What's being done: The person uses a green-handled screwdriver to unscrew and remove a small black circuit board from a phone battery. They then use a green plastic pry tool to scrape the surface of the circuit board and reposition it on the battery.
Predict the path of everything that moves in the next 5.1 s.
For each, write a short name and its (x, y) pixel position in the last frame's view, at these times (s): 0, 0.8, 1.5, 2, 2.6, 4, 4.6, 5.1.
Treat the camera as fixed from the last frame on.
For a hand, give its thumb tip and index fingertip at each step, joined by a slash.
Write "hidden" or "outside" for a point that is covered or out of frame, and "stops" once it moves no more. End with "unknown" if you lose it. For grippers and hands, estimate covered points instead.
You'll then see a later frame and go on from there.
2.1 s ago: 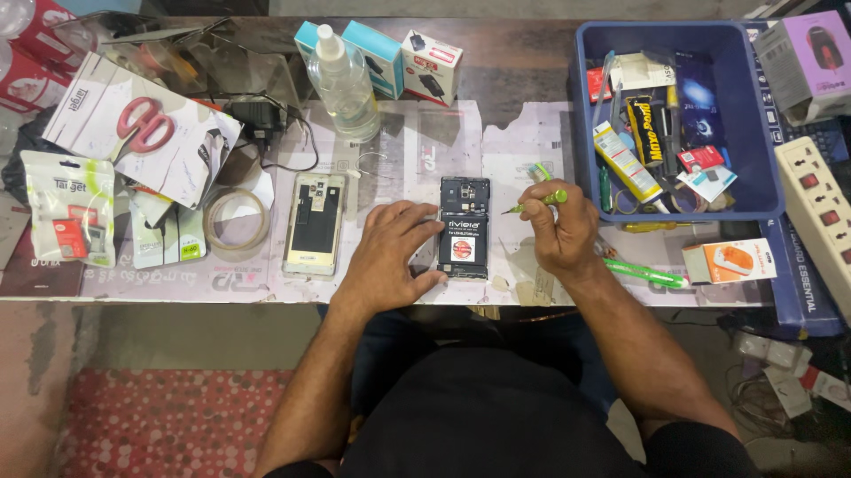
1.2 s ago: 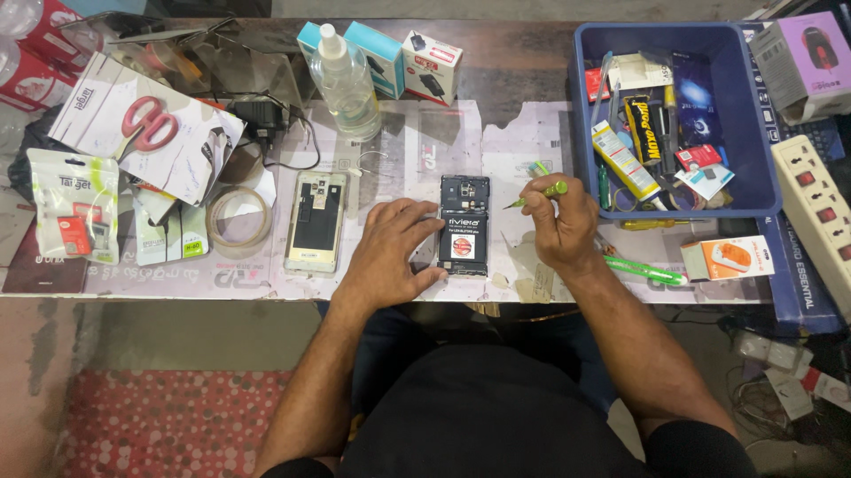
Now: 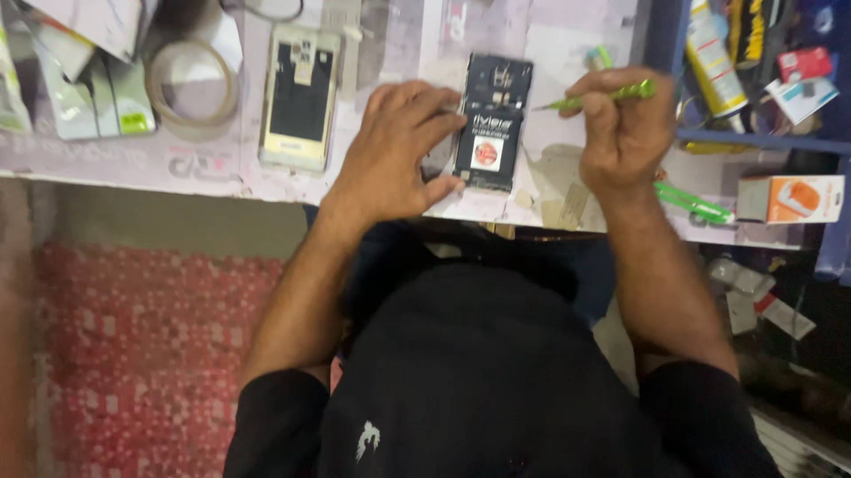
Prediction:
green metal precision tool: (596, 98) (586, 157) (580, 160) (581, 159) (573, 162) (579, 159) (564, 168) (549, 170)
right hand: (594, 96)/(610, 78) (577, 160)/(639, 129) (567, 162)/(621, 138) (574, 156)/(624, 140) (566, 162)/(614, 142) (570, 157)/(621, 137) (553, 163)/(591, 144) (551, 172)/(550, 167)

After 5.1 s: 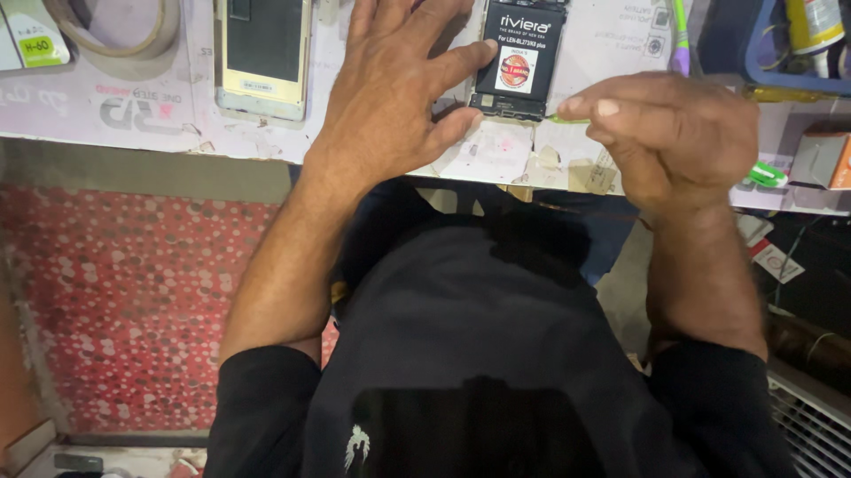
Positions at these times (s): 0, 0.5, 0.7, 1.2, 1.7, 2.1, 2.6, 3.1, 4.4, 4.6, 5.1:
green metal precision tool: (585, 117) (589, 115) (585, 116) (582, 114) (584, 102) (569, 117) (578, 113) (572, 114) (575, 105) (575, 108) (568, 112)
left hand: (474, 120)/(481, 56) (471, 119)/(480, 54) (473, 119)/(482, 55) (474, 116)/(486, 44) (477, 110)/(492, 38) (472, 118)/(483, 45) stops
right hand: (586, 119)/(588, 114) (587, 124)/(603, 111) (594, 111)/(598, 101) (591, 116)/(601, 103) (604, 102)/(606, 90) (582, 118)/(591, 110) (584, 113)/(591, 99) (582, 112)/(590, 96) (583, 103)/(601, 81) (581, 104)/(597, 87) (576, 108)/(581, 91)

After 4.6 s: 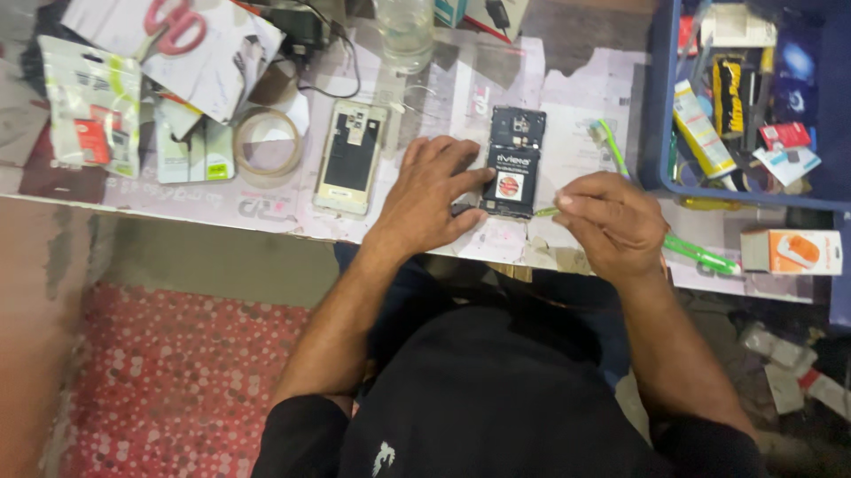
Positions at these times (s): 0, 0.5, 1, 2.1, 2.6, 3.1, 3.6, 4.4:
green metal precision tool: (552, 211) (546, 212) (551, 210) (560, 209) (544, 187) (536, 170) (578, 151) (585, 166)
gold phone body with black panel: (351, 157) (351, 157) (351, 157) (351, 157) (351, 157) (351, 157) (359, 159) (401, 146)
left hand: (479, 220)/(487, 174) (481, 221)/(489, 177) (477, 223)/(489, 177) (481, 224)/(493, 172) (483, 220)/(476, 195) (478, 198)/(466, 198) (356, 187)/(360, 179) (399, 186)/(397, 163)
right hand: (558, 210)/(563, 196) (553, 211)/(552, 198) (552, 210)/(554, 199) (570, 207)/(576, 194) (560, 186)/(581, 163) (552, 167)/(577, 142) (593, 146)/(620, 120) (601, 159)/(632, 138)

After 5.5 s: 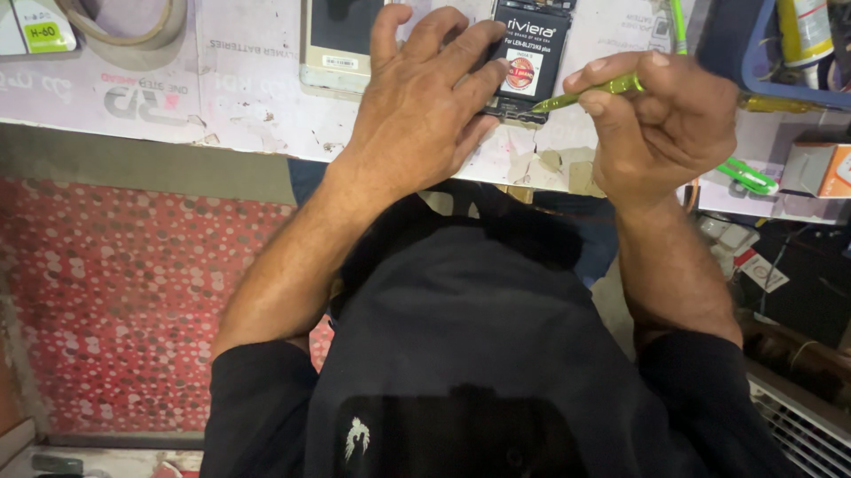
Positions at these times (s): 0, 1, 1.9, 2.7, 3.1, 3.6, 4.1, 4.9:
green metal precision tool: (589, 93) (529, 117) (518, 117) (530, 114) stops
left hand: (489, 122)/(496, 69) (488, 117)/(498, 66) (484, 117)/(494, 66) (483, 114)/(490, 63) (480, 116)/(456, 64) (473, 118)/(466, 80) (471, 117)/(467, 83) (470, 118)/(471, 77)
right hand: (597, 87)/(653, 58) (525, 128)/(550, 109) (525, 124)/(527, 107) (538, 113)/(549, 98) (537, 110)/(545, 99) (533, 111)/(540, 92) (538, 103)/(539, 92) (534, 114)/(540, 99)

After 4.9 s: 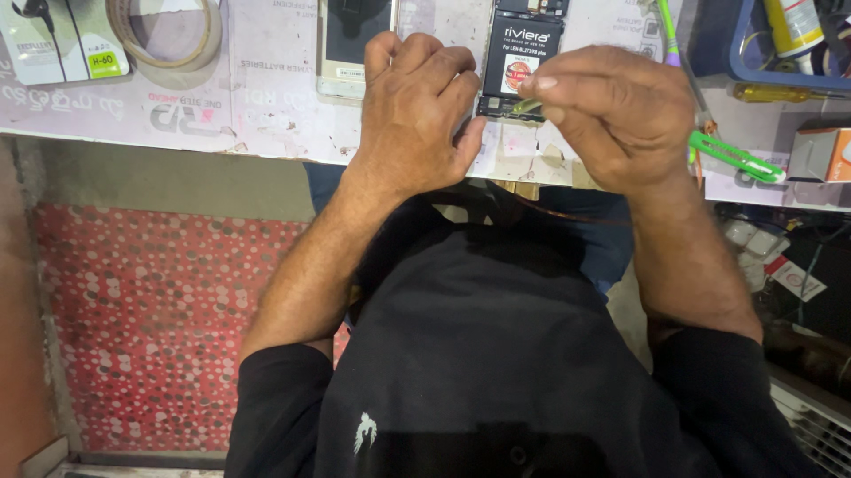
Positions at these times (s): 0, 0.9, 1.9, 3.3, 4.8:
green metal precision tool: (528, 105) (514, 104) (529, 111) (545, 97) (559, 74)
right hand: (534, 108)/(538, 93) (527, 116)/(522, 97) (539, 99)/(536, 90) (561, 88)/(576, 66) (569, 65)/(613, 33)

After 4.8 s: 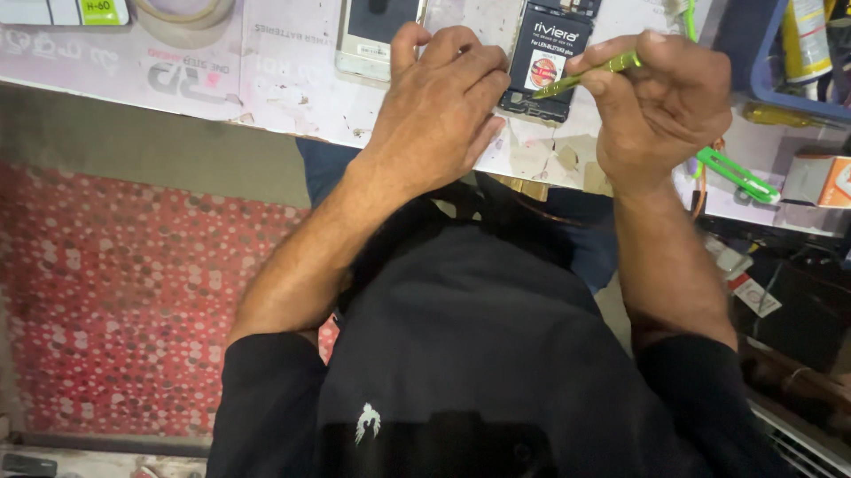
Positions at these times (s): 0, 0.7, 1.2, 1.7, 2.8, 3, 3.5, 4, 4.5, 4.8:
green metal precision tool: (585, 77) (566, 83) (527, 99) (525, 91) (517, 91) (518, 92) hidden hidden hidden hidden
left hand: (500, 126)/(507, 82) (502, 126)/(503, 82) (506, 117)/(516, 75) (487, 103)/(486, 66) (494, 105)/(505, 68) (494, 104)/(504, 67) (485, 107)/(496, 73) stops
right hand: (594, 69)/(647, 41) (577, 78)/(627, 44) (529, 102)/(561, 85) (530, 84)/(547, 62) (524, 99)/(534, 72) (527, 98)/(534, 71) (527, 100)/(526, 75) (514, 109)/(520, 72) (518, 106)/(525, 70) (523, 109)/(527, 74)

